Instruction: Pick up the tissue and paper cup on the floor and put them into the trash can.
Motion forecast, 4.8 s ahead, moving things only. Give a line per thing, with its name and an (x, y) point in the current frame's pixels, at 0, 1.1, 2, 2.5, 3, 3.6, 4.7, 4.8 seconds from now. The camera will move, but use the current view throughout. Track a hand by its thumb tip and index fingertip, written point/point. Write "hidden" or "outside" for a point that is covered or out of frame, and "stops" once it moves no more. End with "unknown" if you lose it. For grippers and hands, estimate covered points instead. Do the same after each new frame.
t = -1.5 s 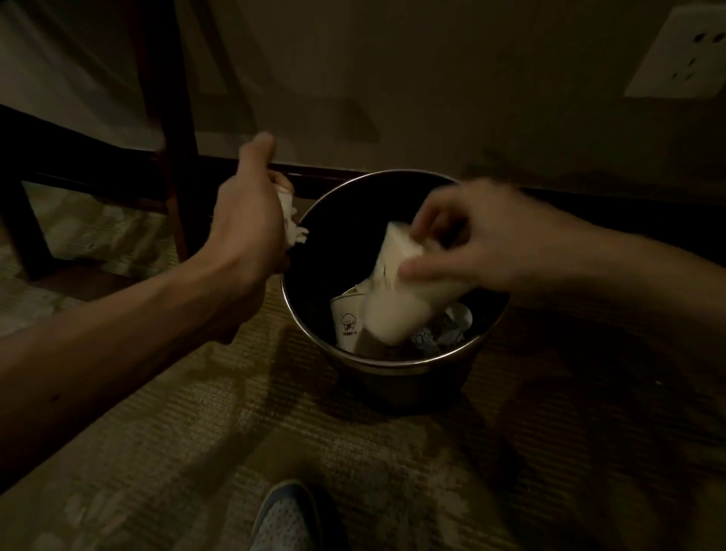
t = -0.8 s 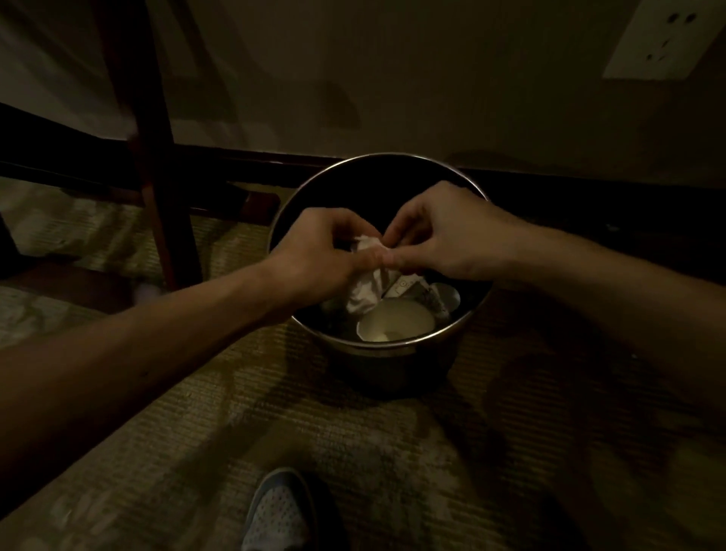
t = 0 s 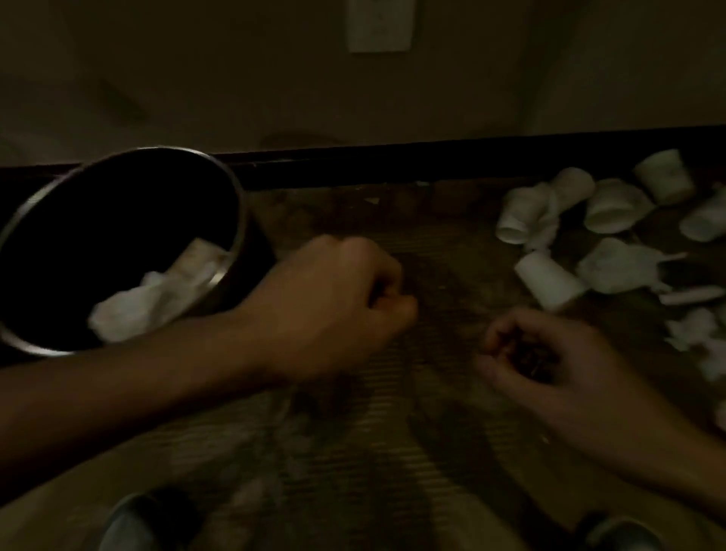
small white tissue: (720, 416) outside outside (714, 403) (695, 415) (655, 413) (580, 401) (586, 393)
small white tissue: (691, 328) (691, 328) (691, 328) (691, 328) (708, 335) (588, 408) hidden hidden
small blue scrap: hidden (638, 369) (638, 369) (638, 369) (638, 369) (638, 369) (571, 369) (564, 369)
left hand: (417, 296)/(370, 319) outside (709, 435)/(708, 421) (705, 382)/(707, 415) (677, 386)/(659, 380) (622, 355)/(643, 387) (596, 387)/(573, 379) (598, 374)/(593, 375)
right hand: (470, 370)/(462, 350) outside outside outside/(693, 408) (711, 361)/(697, 352) (679, 374)/(628, 383) (597, 401)/(591, 387) (600, 386)/(592, 374)

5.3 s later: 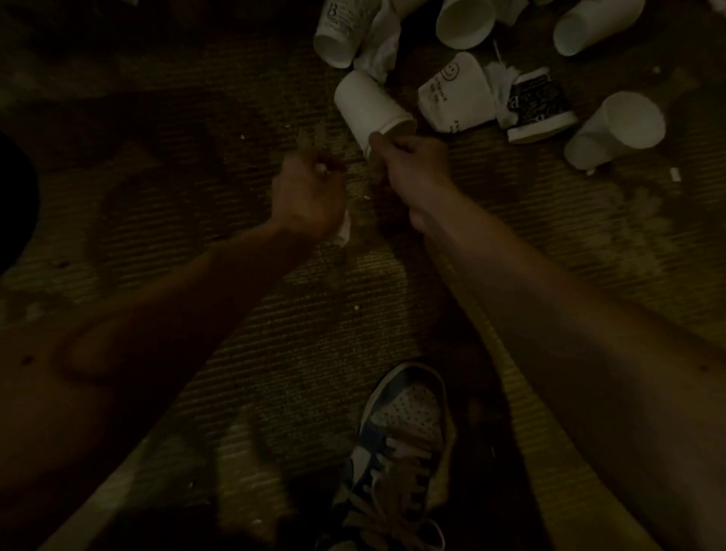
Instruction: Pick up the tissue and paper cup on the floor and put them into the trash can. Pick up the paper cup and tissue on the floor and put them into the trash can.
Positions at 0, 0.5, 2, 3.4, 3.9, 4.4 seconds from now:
small white tissue: (341, 231) hidden outside hidden hidden hidden
white paper cup with cartoon outline: (372, 110) (358, 187) hidden hidden hidden hidden
left hand: (333, 165)/(341, 162) (368, 213)/(359, 153) outside unknown
right hand: (368, 136)/(374, 151) (362, 190)/(360, 204) unknown

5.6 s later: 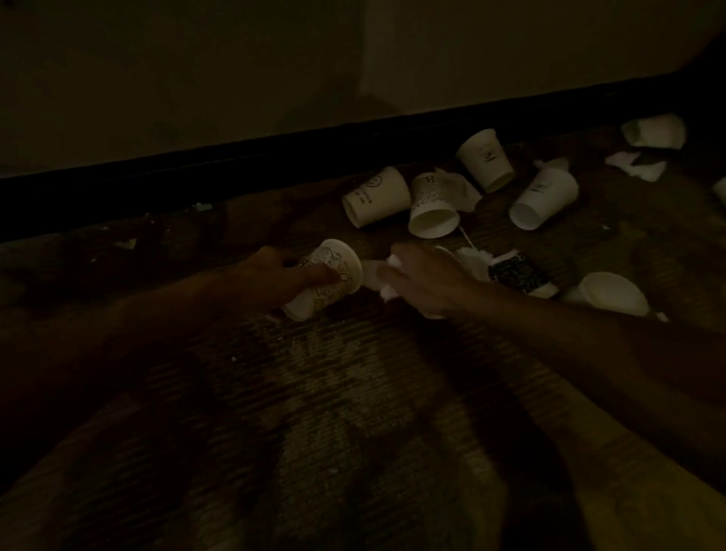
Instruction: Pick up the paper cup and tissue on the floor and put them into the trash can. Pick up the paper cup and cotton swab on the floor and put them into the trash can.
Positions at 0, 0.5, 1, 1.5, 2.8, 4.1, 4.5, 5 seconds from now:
doodle-patterned paper cup: (324, 279) (390, 268) (395, 271) (395, 269) hidden hidden hidden hidden
long crumpled white tissue: (388, 278) (484, 284) (489, 296) (494, 293) hidden hidden hidden hidden
flattened smiley paper cup: (440, 291) (440, 291) (437, 302) (444, 315) hidden hidden hidden hidden
left hand: (333, 268)/(316, 274) (403, 258)/(377, 269) (406, 264)/(381, 267) (407, 262)/(385, 266) unknown
right hand: (376, 268)/(393, 279) (467, 258)/(476, 275) (458, 290)/(471, 292) (462, 301)/(455, 307) unknown

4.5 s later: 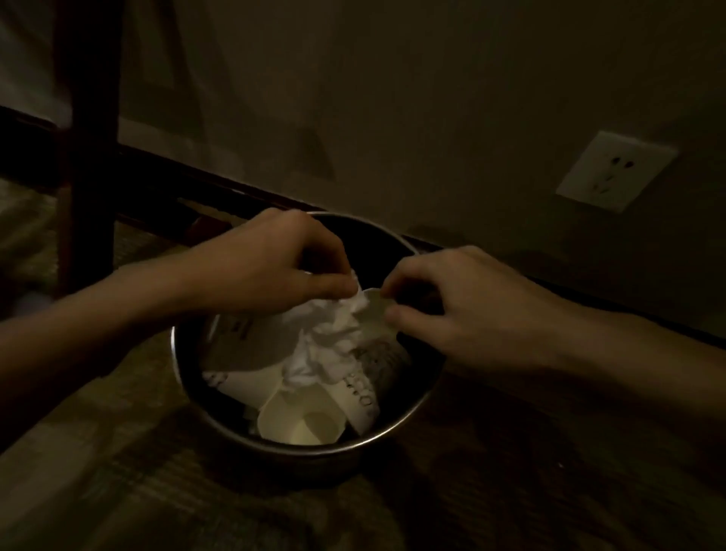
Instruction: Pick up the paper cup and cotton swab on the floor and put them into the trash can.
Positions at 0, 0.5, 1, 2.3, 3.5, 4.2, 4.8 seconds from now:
smiley paper cup: (713, 396) (713, 396) (713, 396) outside outside outside outside
left hand: (365, 287)/(353, 288) outside/(712, 344) outside outside outside outside outside
right hand: (371, 306)/(364, 290) outside outside outside outside outside outside

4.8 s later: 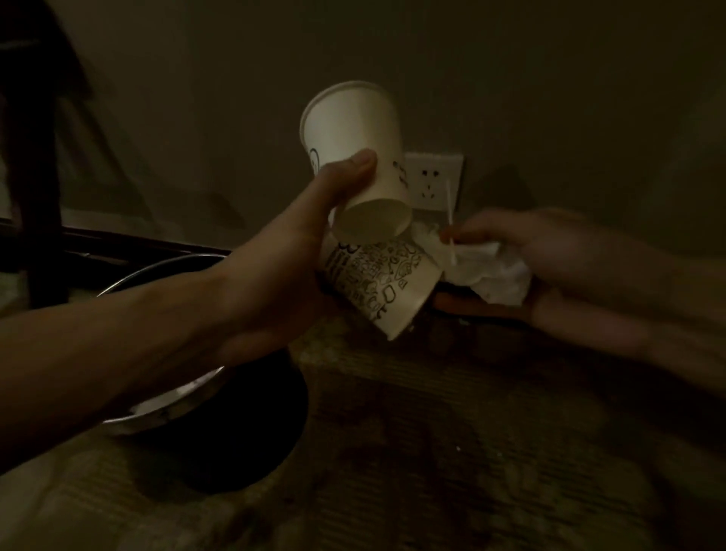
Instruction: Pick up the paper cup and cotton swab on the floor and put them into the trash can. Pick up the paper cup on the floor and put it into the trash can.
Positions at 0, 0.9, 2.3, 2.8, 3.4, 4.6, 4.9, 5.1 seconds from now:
cotton swab: (450, 222) (194, 208) (101, 270) hidden hidden hidden hidden hidden
smiley paper cup: (357, 159) (99, 288) (122, 377) stops
doodle-patterned paper cup: (381, 278) (254, 287) (154, 317) stops
folded white tissue: (488, 269) (268, 237) (222, 310) (216, 319) hidden hidden hidden hidden
left hand: (367, 168)/(404, 208) (74, 340)/(118, 294) (107, 230)/(116, 230) (157, 319)/(161, 302) (366, 281)/(340, 288) outside outside outside
right hand: (444, 238)/(429, 246) (230, 225)/(234, 237) (142, 295)/(146, 298) (151, 314)/(150, 313) (368, 322)/(384, 317) outside outside outside

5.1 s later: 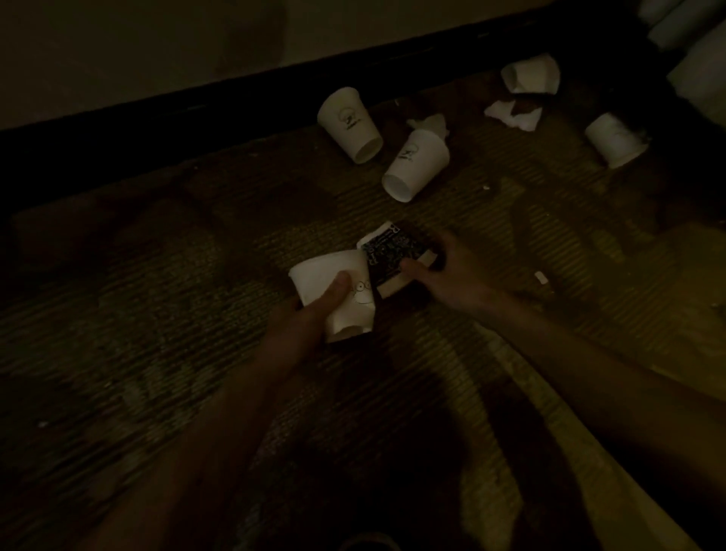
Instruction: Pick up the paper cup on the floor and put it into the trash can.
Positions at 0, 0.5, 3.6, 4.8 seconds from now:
white paper cup with cartoon eyes: (336, 293) (341, 280) hidden hidden
flattened black patterned paper cup: (396, 258) (400, 276) hidden hidden
left hand: (351, 275)/(345, 289) (344, 265)/(367, 275) unknown
right hand: (399, 260)/(421, 235) (375, 280)/(382, 265) unknown

